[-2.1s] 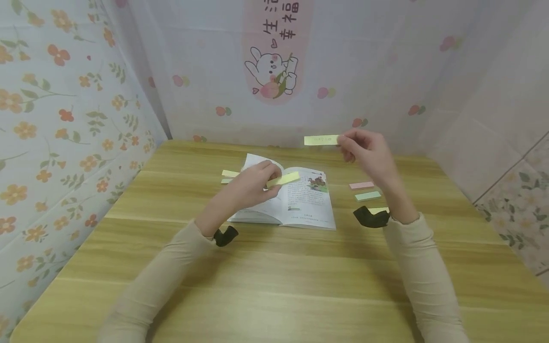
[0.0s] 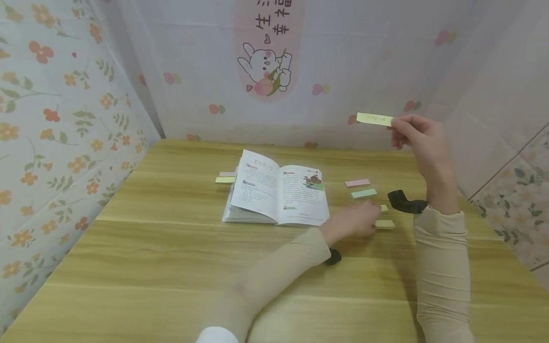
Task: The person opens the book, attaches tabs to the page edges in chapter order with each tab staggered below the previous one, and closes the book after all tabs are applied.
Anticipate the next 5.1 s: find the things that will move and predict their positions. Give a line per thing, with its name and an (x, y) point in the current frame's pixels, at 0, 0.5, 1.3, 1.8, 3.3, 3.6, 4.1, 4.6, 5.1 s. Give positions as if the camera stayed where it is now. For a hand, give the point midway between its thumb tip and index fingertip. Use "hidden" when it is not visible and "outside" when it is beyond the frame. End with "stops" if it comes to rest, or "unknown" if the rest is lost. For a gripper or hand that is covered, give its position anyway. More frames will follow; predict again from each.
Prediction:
yellow sticky tab with handwriting: (375, 119) (372, 120) (364, 124) (346, 138) (334, 194) (333, 200) (333, 203) stops
left hand: (378, 224) (380, 229) (374, 219) (348, 209) (316, 210) (317, 211) (319, 214) stops
right hand: (395, 124) (393, 125) (385, 125) (365, 141) (351, 192) (348, 198) (348, 203) (349, 203) (345, 199)

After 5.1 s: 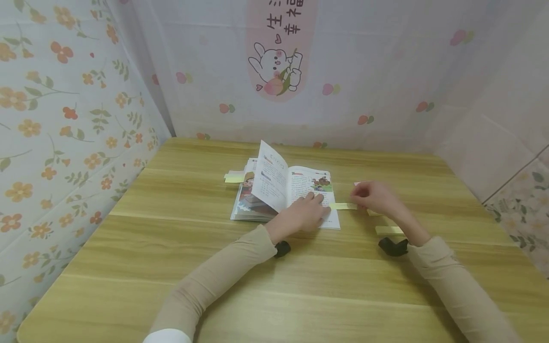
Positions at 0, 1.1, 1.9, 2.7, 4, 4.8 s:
left hand: (329, 216) (329, 216) (327, 207) (310, 189) (260, 185) (249, 200)
right hand: (354, 200) (338, 207) (338, 196) (331, 181) (279, 189) (263, 211)

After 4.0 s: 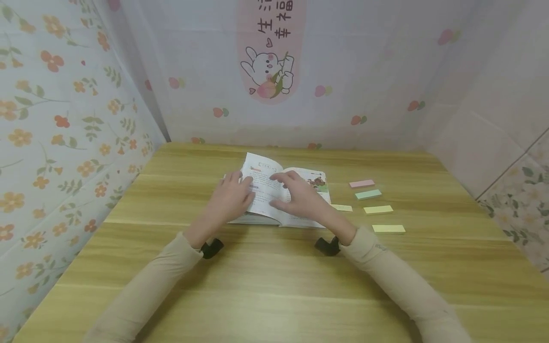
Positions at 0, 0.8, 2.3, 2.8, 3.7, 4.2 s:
blue-covered picture book: (282, 195) (283, 194) (275, 191) (268, 191) (274, 192) (282, 189)
yellow sticky tab with handwriting: (341, 208) (341, 208) (331, 206) (320, 203) (317, 203) (315, 203)
left hand: (255, 187) (244, 202) (236, 185) (240, 172) (278, 172) (286, 182)
right hand: (273, 191) (259, 213) (259, 207) (254, 203) (275, 178) (286, 175)

